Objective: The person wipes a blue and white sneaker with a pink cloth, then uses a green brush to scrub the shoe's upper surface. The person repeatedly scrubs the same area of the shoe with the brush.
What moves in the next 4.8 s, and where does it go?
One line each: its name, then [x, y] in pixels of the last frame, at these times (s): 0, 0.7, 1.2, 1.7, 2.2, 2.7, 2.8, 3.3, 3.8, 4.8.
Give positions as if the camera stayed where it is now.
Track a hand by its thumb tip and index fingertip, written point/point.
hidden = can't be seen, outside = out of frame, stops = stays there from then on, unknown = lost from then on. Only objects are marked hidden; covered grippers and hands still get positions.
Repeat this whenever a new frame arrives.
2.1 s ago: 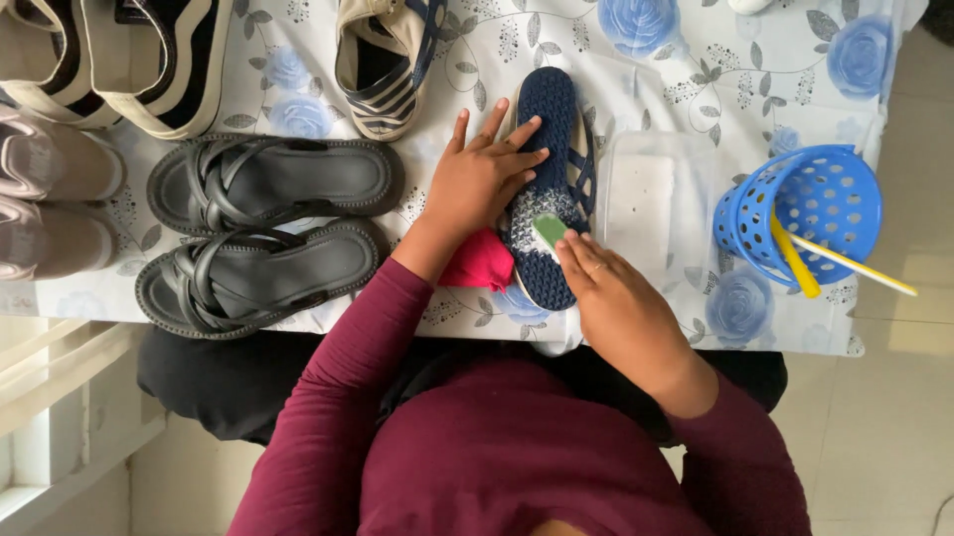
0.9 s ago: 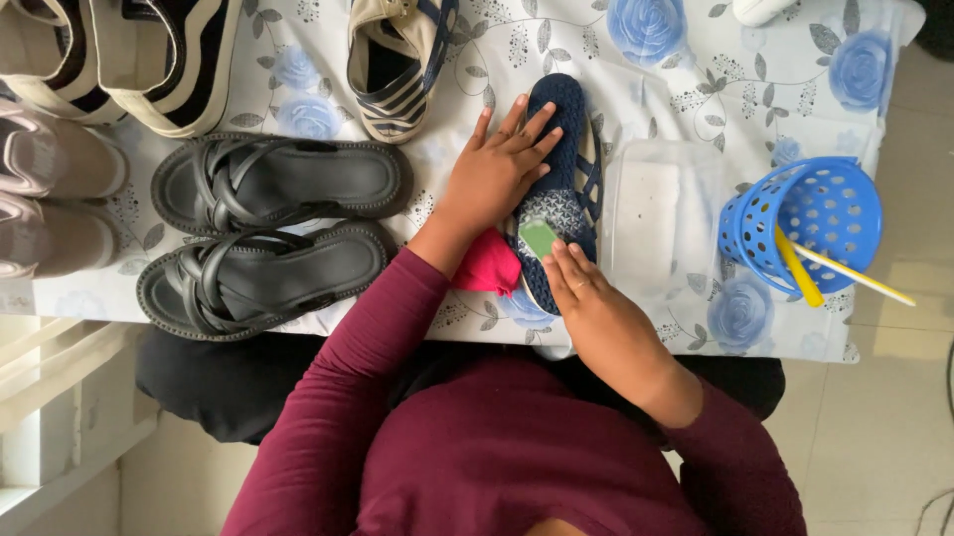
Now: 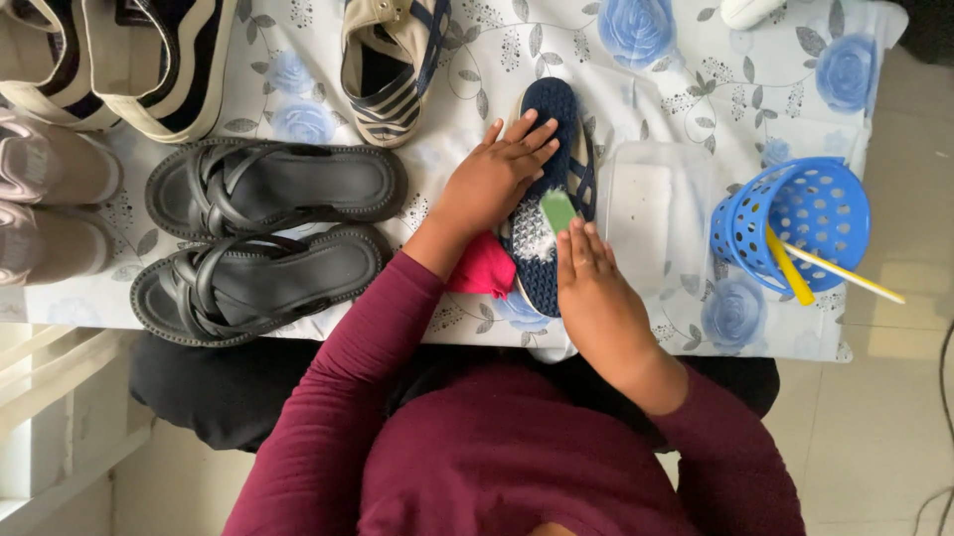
green scrub brush: [560, 216] [567, 228] [558, 240] [591, 224] [575, 200] [564, 192] [563, 189] [563, 241] [563, 240] [554, 229]
right hand: [577, 277]/[565, 234] [581, 293]/[568, 245] [577, 311]/[564, 254] [598, 296]/[601, 232] [585, 262]/[574, 218] [582, 252]/[564, 208] [584, 250]/[566, 203] [588, 296]/[563, 259] [588, 299]/[565, 259] [581, 288]/[557, 246]

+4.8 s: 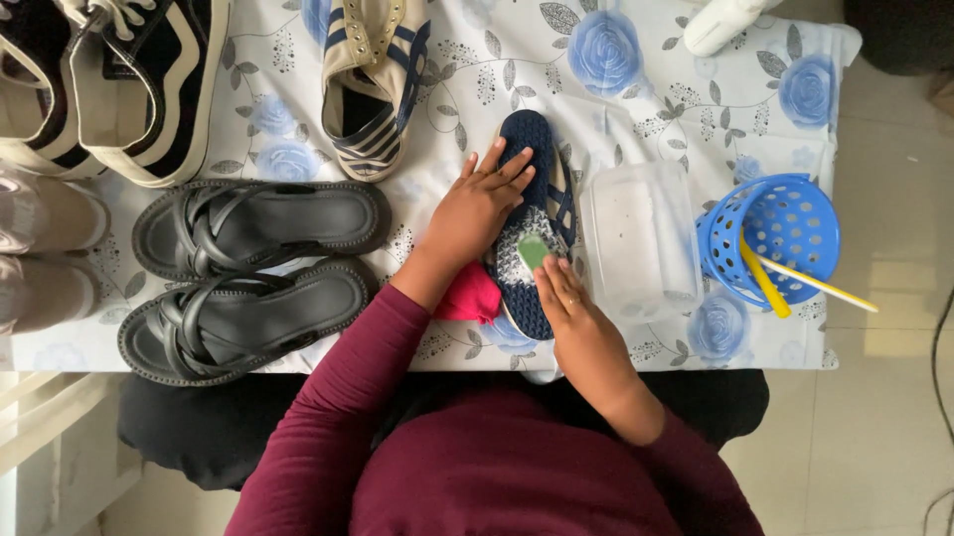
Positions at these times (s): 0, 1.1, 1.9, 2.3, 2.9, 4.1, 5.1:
green scrub brush: [535, 255] [524, 253] [542, 291] [537, 301] [540, 313] [517, 263] [532, 287]
right hand: [565, 311]/[538, 271] [555, 304]/[526, 268] [591, 334]/[550, 302] [592, 341]/[545, 313] [603, 342]/[551, 321] [563, 293]/[528, 275] [590, 315]/[543, 298]

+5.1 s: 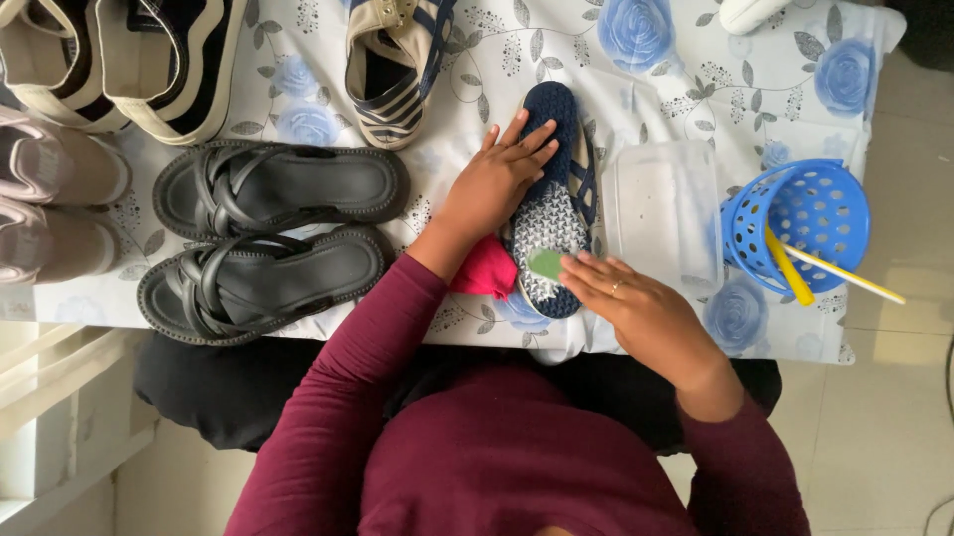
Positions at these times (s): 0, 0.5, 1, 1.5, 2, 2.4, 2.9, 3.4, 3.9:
green scrub brush: [550, 265] [552, 268] [553, 266] [557, 271] [545, 270] [558, 317] [564, 307] [562, 320] [561, 298]
right hand: [608, 296]/[561, 276] [615, 295]/[566, 277] [614, 302]/[563, 279] [619, 304]/[569, 282] [602, 303]/[554, 280] [622, 337]/[573, 324] [629, 332]/[579, 316] [627, 342]/[574, 325] [611, 344]/[567, 312]

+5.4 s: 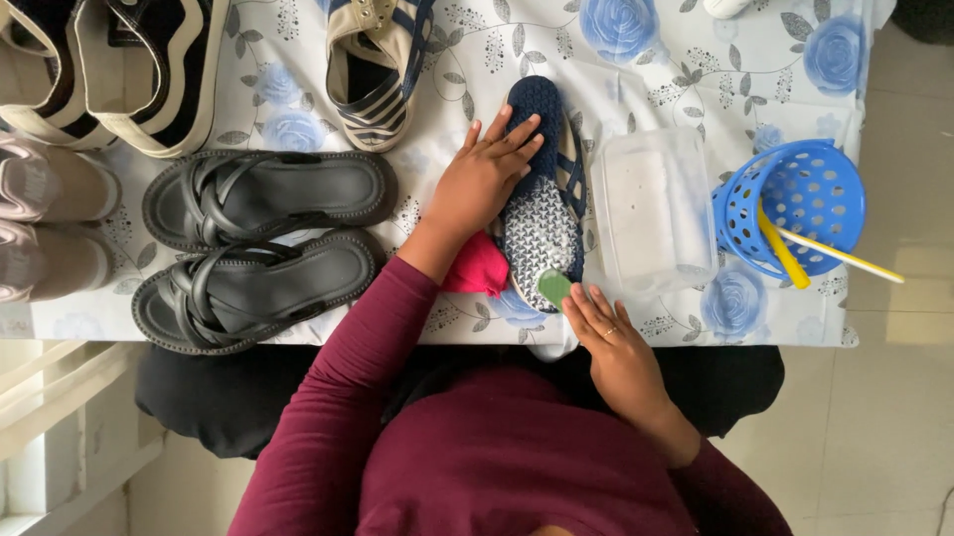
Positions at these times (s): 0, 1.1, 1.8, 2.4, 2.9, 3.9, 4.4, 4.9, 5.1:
green scrub brush: [558, 290] [555, 285] [569, 302] [590, 310] [558, 310] [558, 239] [551, 219] [554, 233] [547, 273]
right hand: [588, 330]/[561, 302] [580, 298]/[563, 288] [571, 304]/[566, 299] [606, 310]/[586, 306] [578, 321]/[558, 295] [581, 286]/[565, 250] [577, 277]/[549, 229] [570, 284]/[554, 242] [568, 319]/[548, 284]

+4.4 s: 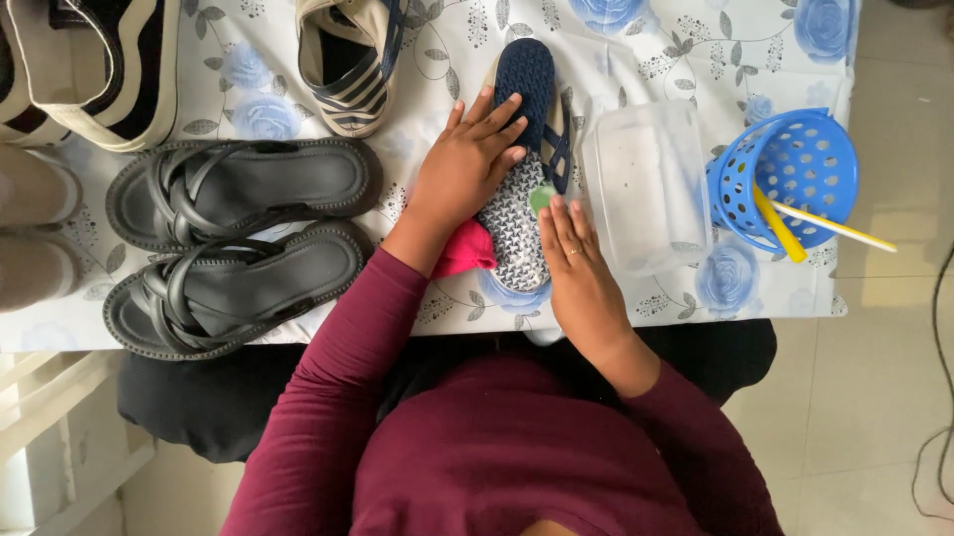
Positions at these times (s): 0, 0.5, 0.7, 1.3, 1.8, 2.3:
green scrub brush: [544, 203] [548, 217] [542, 258] [529, 275] [528, 271] [521, 242]
right hand: [573, 261]/[542, 213] [566, 269]/[549, 226] [565, 304]/[544, 269] [561, 312]/[532, 287] [570, 311]/[531, 281] [564, 286]/[521, 254]

